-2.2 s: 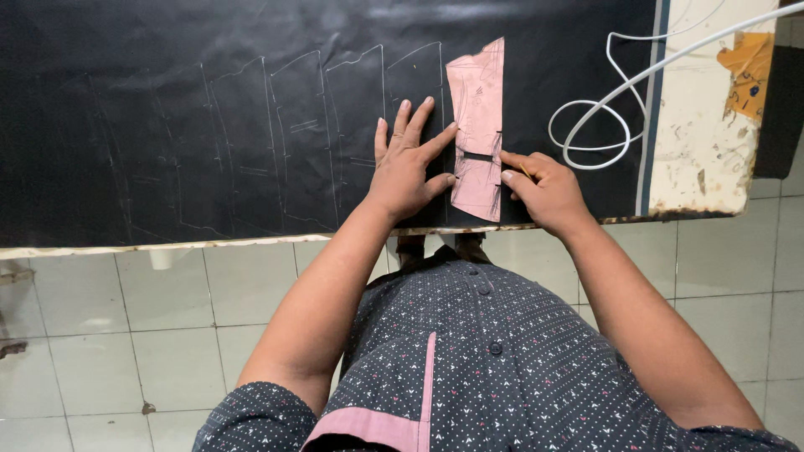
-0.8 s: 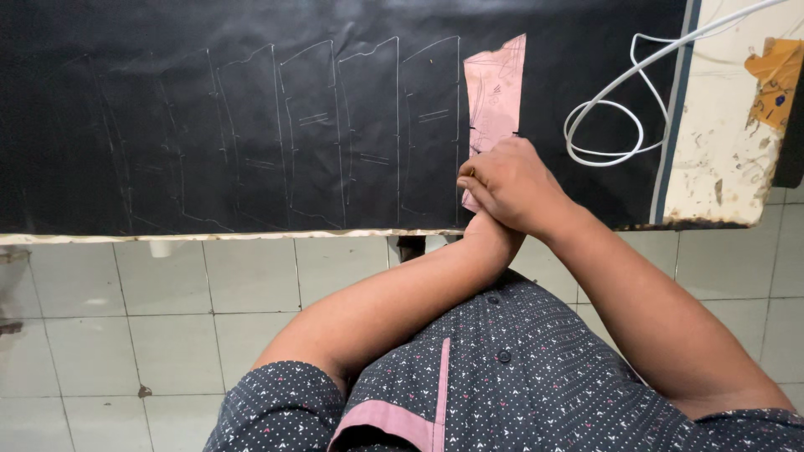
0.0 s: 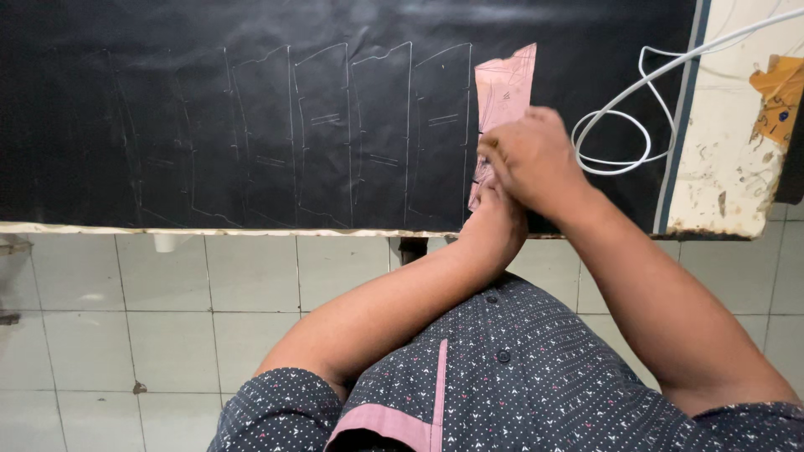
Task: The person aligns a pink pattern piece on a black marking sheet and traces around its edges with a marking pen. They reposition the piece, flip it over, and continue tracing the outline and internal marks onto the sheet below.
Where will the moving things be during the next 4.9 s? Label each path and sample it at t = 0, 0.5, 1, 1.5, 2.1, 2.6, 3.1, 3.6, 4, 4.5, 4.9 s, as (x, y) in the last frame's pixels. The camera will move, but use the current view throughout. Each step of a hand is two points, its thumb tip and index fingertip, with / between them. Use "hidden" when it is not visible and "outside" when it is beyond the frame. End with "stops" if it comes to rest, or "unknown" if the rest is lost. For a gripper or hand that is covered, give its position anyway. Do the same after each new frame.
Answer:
thin gold marking pen: (487, 143) (494, 113) (489, 100) (492, 49) (544, 37) (562, 34) (544, 145) (532, 142) (533, 174) (528, 198) (525, 234)
left hand: (507, 224)/(504, 206) (513, 198)/(511, 168) (518, 194)/(520, 185) (520, 194)/(522, 187) (517, 196)/(518, 184) (515, 190)/(515, 183) (500, 190)/(508, 178) (489, 189)/(492, 184) (489, 187)/(496, 178) (471, 180)/(485, 147) (469, 198)/(481, 153)
right hand: (480, 152)/(486, 146) (483, 122)/(489, 119) (479, 108)/(487, 108) (484, 57)/(490, 57) (539, 37)/(543, 42) (562, 33)/(565, 37) (541, 142)/(543, 140) (525, 142)/(528, 138) (529, 178)/(531, 173) (524, 202)/(526, 197) (521, 238)/(522, 230)

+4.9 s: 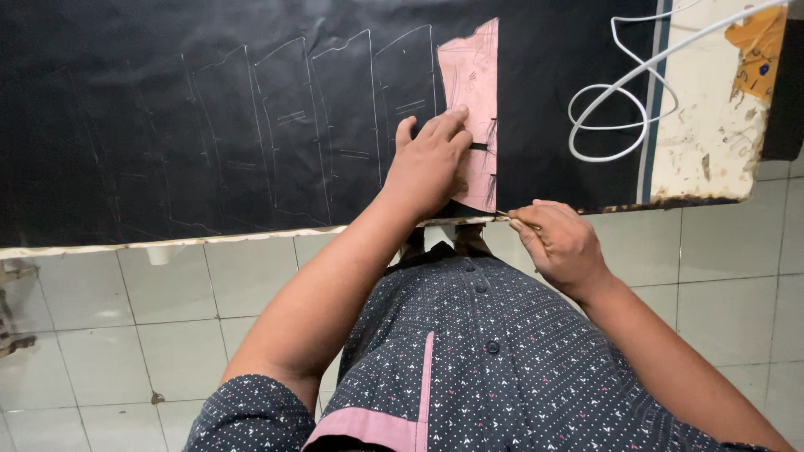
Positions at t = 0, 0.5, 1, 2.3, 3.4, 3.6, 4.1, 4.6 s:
pink paper pattern piece: (474, 118) (474, 118) (474, 118) (474, 118) (459, 113) (457, 115) (496, 96) (514, 106)
thin gold marking pen: (519, 218) (485, 215) (499, 189) (479, 147) (506, 150) (498, 144) (525, 123) (540, 140)
left hand: (459, 186)/(467, 139) (444, 169)/(466, 142) (447, 167)/(469, 117) (445, 173)/(466, 113) (447, 156)/(421, 128) (448, 142)/(445, 131) (445, 121)/(453, 74) (475, 163)/(476, 99)
right hand: (514, 223)/(516, 215) (483, 232)/(478, 218) (484, 188)/(483, 179) (478, 156)/(478, 145) (504, 156)/(488, 149) (501, 149)/(481, 149) (507, 132)/(503, 134) (522, 151)/(529, 132)

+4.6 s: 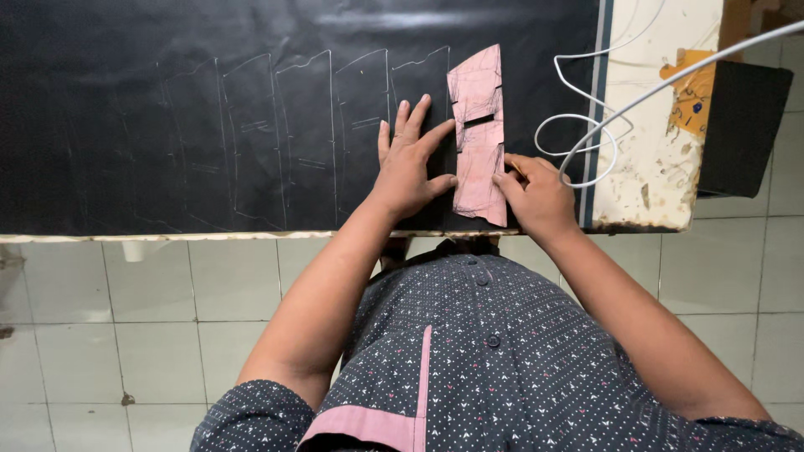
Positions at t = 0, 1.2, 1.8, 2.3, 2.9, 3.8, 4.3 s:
pink paper pattern piece: (479, 136) (499, 131) (501, 132) (502, 132) (506, 130) (512, 125) (512, 125)
thin gold marking pen: (515, 168) (532, 168) (530, 171) (531, 171) (532, 171) (526, 170) (482, 152)
left hand: (452, 187)/(455, 126) (465, 179)/(470, 122) (465, 179)/(473, 123) (464, 180)/(472, 124) (465, 180)/(472, 122) (474, 183)/(488, 171) (509, 231)/(512, 205)
right hand: (497, 178)/(506, 160) (514, 173)/(515, 156) (510, 178)/(517, 155) (510, 178)/(515, 155) (510, 178)/(515, 154) (510, 177)/(514, 154) (474, 158)/(478, 154)

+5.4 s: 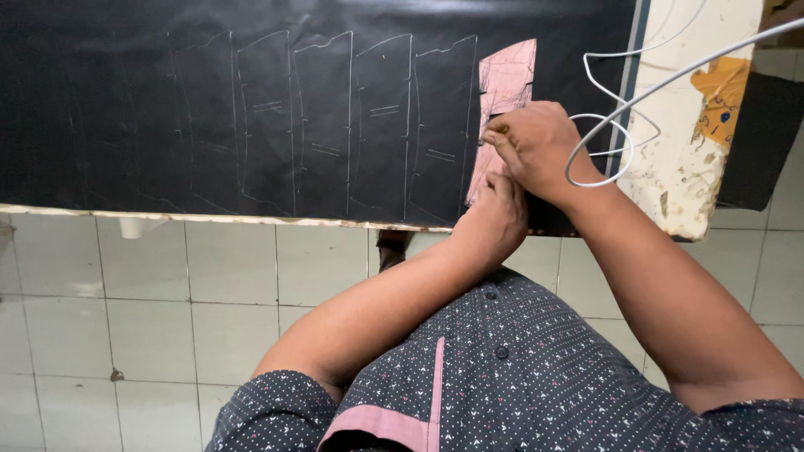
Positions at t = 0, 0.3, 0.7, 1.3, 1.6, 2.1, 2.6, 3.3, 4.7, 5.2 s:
thin gold marking pen: (496, 128) (494, 106) (501, 75) (511, 43) (556, 34) (535, 37) (560, 69) (549, 144) (493, 221) (489, 221)
left hand: (508, 211)/(505, 180) (516, 207)/(507, 187) (523, 203)/(515, 193) (524, 205)/(517, 193) (523, 205)/(515, 193) (516, 208)/(512, 195) (514, 210)/(513, 194) (497, 200)/(507, 184) (471, 192)/(494, 180) (471, 196)/(493, 180)
right hand: (485, 138)/(490, 138) (484, 114)/(492, 111) (490, 82)/(497, 80) (500, 48)/(505, 48) (542, 38)/(543, 39) (532, 35)/(535, 39) (557, 65)/(558, 71) (543, 141)/(543, 138) (494, 240)/(490, 226) (493, 238)/(489, 227)

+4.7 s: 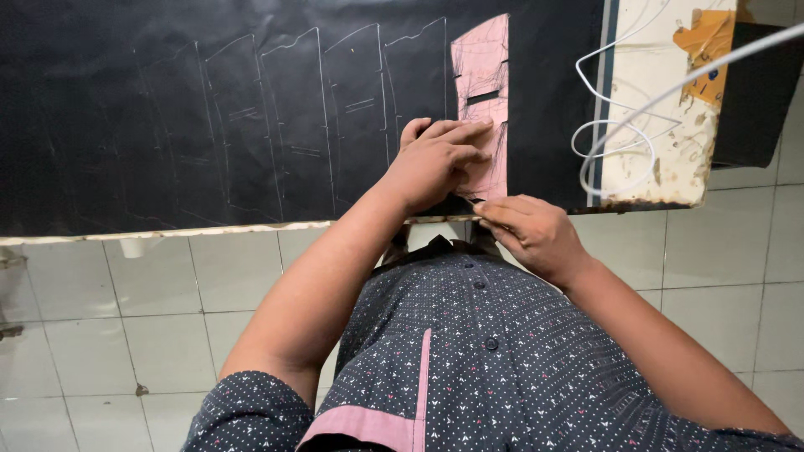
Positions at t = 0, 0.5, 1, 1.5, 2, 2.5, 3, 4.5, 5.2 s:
pink paper pattern piece: (482, 112) (482, 112) (482, 112) (482, 112) (482, 112) (482, 112) (476, 110) (523, 111) (523, 109)
thin gold marking pen: (484, 205) (479, 205) (520, 218) (515, 98) (506, 68) (490, 84) (529, 122) (552, 162) (550, 159)
left hand: (459, 178)/(482, 163) (460, 182)/(481, 162) (459, 180)/(480, 161) (466, 171)/(476, 150) (467, 165)/(478, 143) (465, 164)/(477, 144) (469, 147)/(447, 121) (484, 168)/(490, 102) (483, 167)/(490, 102)
right hand: (486, 225)/(481, 211) (485, 222)/(480, 211) (518, 225)/(522, 218) (508, 103)/(508, 98) (494, 75)/(500, 72) (492, 85)/(493, 79) (519, 125)/(503, 131) (532, 165)/(540, 146) (532, 166)/(538, 144)

